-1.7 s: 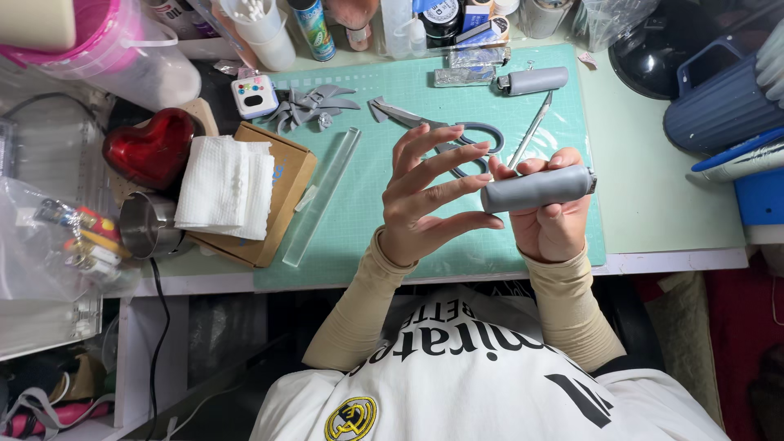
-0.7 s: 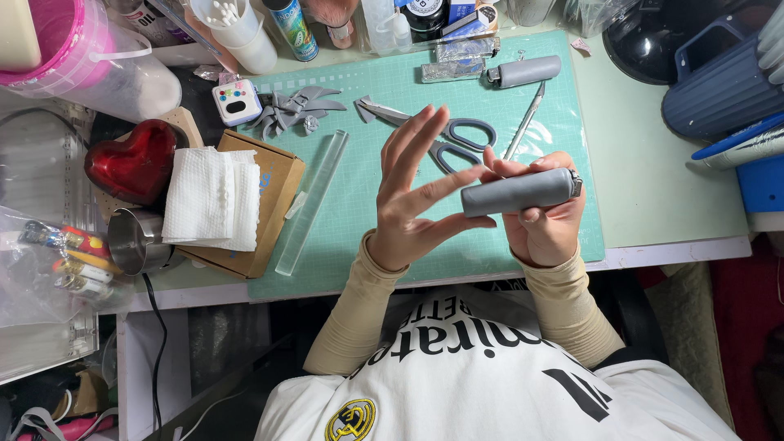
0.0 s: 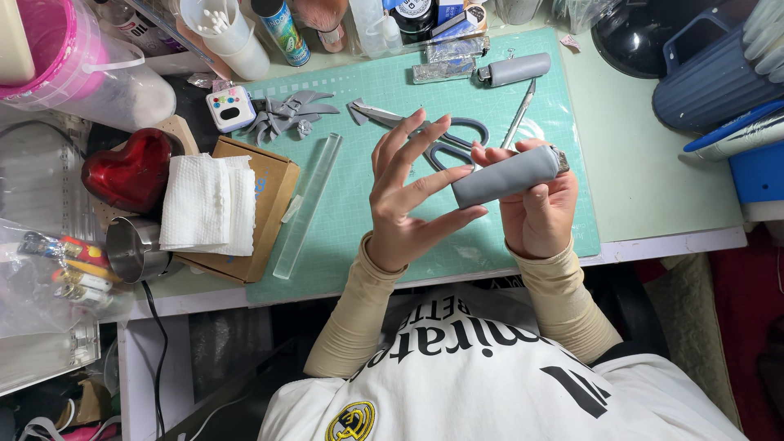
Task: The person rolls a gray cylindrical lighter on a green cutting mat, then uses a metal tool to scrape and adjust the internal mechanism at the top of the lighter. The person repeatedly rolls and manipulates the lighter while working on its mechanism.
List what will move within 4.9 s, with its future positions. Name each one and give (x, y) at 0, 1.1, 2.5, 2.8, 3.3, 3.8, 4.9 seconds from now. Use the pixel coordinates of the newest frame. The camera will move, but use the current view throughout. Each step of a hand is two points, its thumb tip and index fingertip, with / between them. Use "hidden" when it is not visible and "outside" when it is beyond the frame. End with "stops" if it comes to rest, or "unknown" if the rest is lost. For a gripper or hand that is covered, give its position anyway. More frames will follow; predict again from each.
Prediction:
gray clay-covered lighter: (510, 176) (449, 156) (461, 193) (452, 206) (467, 207) (472, 215) (464, 228)
left hand: (485, 214)/(468, 172) (435, 188)/(435, 130) (451, 281)/(418, 148) (449, 285)/(415, 160) (463, 330)/(419, 162) (506, 271)/(419, 175) (474, 287)/(427, 171)
right hand: (540, 190)/(522, 139) (495, 248)/(518, 143) (500, 259)/(482, 166) (526, 293)/(500, 167) (511, 247)/(483, 161) (529, 254)/(475, 170) (493, 276)/(492, 191)

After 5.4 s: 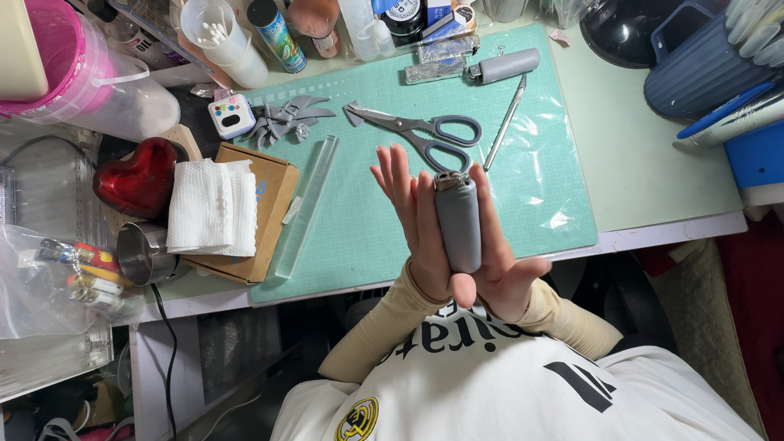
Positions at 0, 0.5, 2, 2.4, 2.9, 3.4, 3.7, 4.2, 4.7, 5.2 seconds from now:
gray clay-covered lighter: (458, 222) (470, 183) (403, 126) (416, 132) (437, 156) (433, 160) (434, 163) (436, 167) stops
silver craft knife: (505, 123) (505, 123) (546, 132) (629, 116) (577, 128) (555, 138) (536, 151) (535, 160) (531, 165) (522, 184)
left hand: (460, 301)/(419, 175) (409, 193)/(444, 133) (418, 116)/(407, 66) (455, 155)/(405, 76) (473, 180)/(436, 110) (468, 173)/(430, 125) (465, 178)/(425, 134) stops
right hand: (552, 266)/(476, 178) (475, 212)/(520, 138) (556, 133)/(541, 118) (627, 119)/(617, 100) (561, 143)/(554, 136) (529, 152)/(531, 145) (502, 157)/(518, 155) (494, 156)/(517, 163) (488, 159)/(516, 168) (489, 170)/(513, 178)

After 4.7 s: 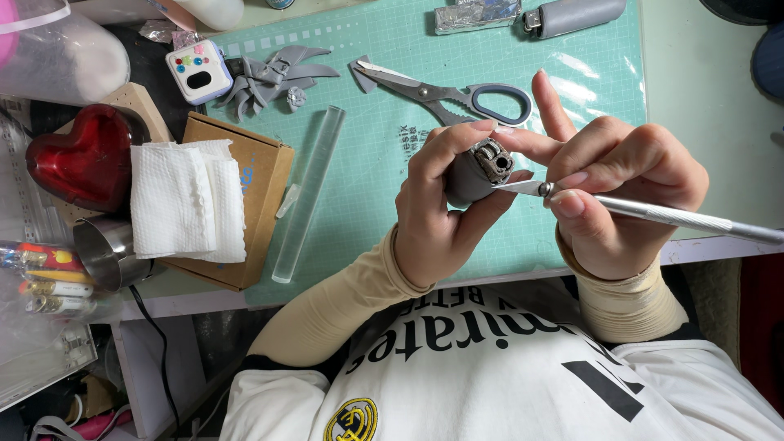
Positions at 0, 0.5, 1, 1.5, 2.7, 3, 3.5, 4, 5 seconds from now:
gray clay-covered lighter: (478, 172) (476, 176) (477, 177) (483, 183) (500, 176) (504, 175) (504, 176) (501, 186) (500, 195)
silver craft knife: (641, 211) (624, 238) (627, 238) (638, 239) (672, 226) (670, 228) (671, 227) (660, 233) (662, 246)
left hand: (510, 186)/(472, 139) (516, 189)/(470, 138) (512, 190)/(469, 138) (512, 203)/(479, 142) (522, 210)/(514, 119) (530, 212)/(514, 122) (534, 213)/(512, 111) (521, 218)/(518, 147) (503, 225)/(515, 164)
right hand: (567, 183)/(599, 192) (569, 204)/(593, 206) (565, 200)/(589, 205) (559, 199)/(592, 210) (614, 190)/(623, 198) (611, 193)/(619, 197) (606, 188)/(615, 197) (567, 198)/(592, 198) (582, 201)/(596, 209)

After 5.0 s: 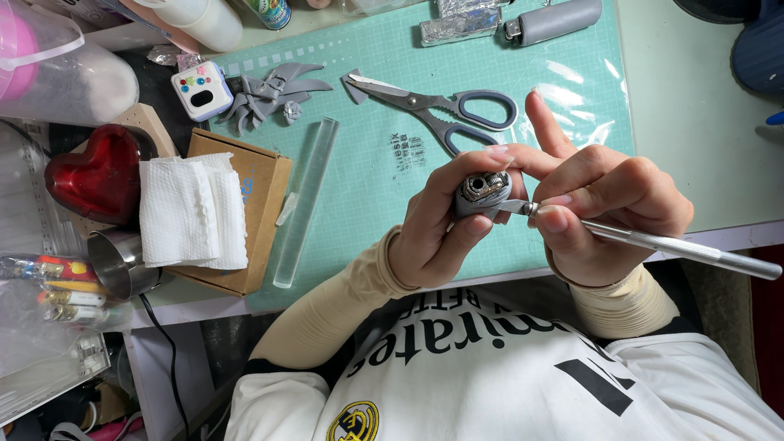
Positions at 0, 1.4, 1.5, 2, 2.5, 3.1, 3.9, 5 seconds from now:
gray clay-covered lighter: (481, 195) (476, 198) (476, 188) (475, 176) (478, 167) (487, 172) (487, 176) (478, 202)
silver craft knife: (635, 238) (656, 216) (653, 221) (645, 223) (628, 234) (649, 230) (652, 239) (629, 258)
left hand: (486, 224)/(495, 165) (458, 210)/(495, 151) (456, 199)/(489, 136) (517, 216)/(471, 136) (509, 195)/(472, 122) (504, 201)/(483, 130) (513, 216)/(494, 119) (509, 225)/(488, 139)
right hand: (557, 197)/(574, 205) (584, 177)/(602, 195) (579, 180)/(600, 196) (574, 178)/(595, 191) (550, 186)/(577, 198) (571, 186)/(593, 197) (588, 201)/(600, 206) (544, 219)/(563, 225)

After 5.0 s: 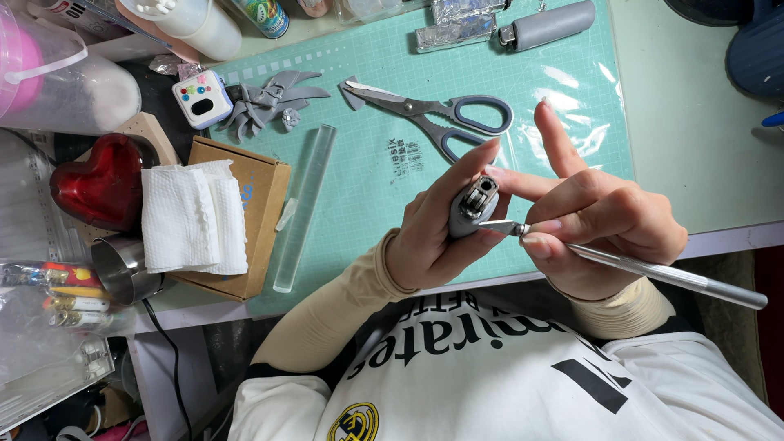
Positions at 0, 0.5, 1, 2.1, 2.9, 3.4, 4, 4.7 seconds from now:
gray clay-covered lighter: (473, 207) (473, 222) (475, 240) (471, 260) (467, 186) (471, 186) (476, 187) (471, 178)
silver craft knife: (620, 262) (637, 259) (647, 252) (653, 251) (664, 234) (651, 215) (652, 214) (604, 213)
left hand: (504, 229)/(482, 145) (496, 249)/(495, 168) (496, 267)/(507, 193) (488, 292)/(511, 192) (492, 208)/(468, 114) (493, 212)/(484, 117) (498, 214)/(491, 119) (505, 190)/(458, 111)
right hand: (536, 224)/(556, 229) (547, 231)/(567, 236) (561, 232)/(581, 238) (568, 241)/(595, 247) (604, 199)/(618, 201) (575, 167)/(597, 185) (579, 170)/(601, 183) (504, 194)/(549, 159)

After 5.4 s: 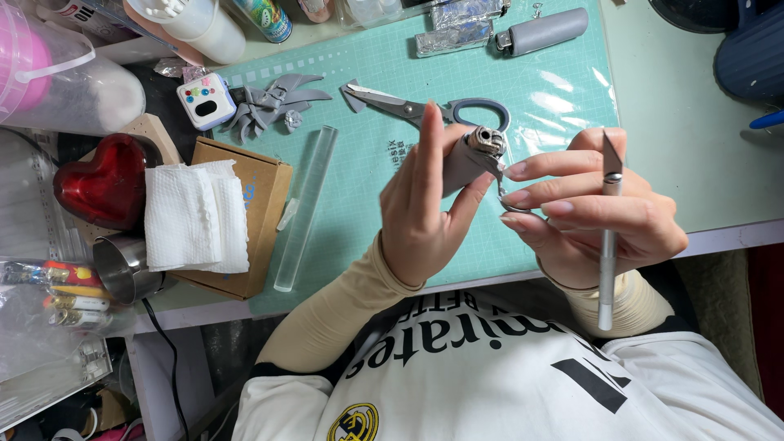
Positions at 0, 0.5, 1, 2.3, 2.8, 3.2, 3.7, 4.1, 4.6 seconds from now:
gray clay-covered lighter: (469, 159) (460, 179) (459, 156) (432, 150) (450, 186) (449, 196) (447, 200) stops
silver craft knife: (609, 229) (643, 210) (643, 228) (695, 187) (601, 192) (578, 215) (576, 225) stops
thin gray clay strip: (501, 190) (516, 197) (503, 225) hidden hidden hidden hidden hidden hidden
left hand: (490, 169)/(437, 109) (491, 175)/(464, 111) (495, 170)/(464, 114) (472, 175)/(423, 96) (485, 195)/(455, 156) (486, 203)/(462, 173) (486, 209)/(459, 182) (487, 210)/(460, 183) (488, 213)/(464, 188)
right hand: (506, 214)/(561, 200) (566, 201)/(614, 180) (570, 239)/(608, 218) (697, 167)/(670, 82) (541, 200)/(550, 181) (518, 204)/(546, 200) (510, 216)/(531, 206) (507, 215)/(533, 207) (505, 216)/(530, 213)

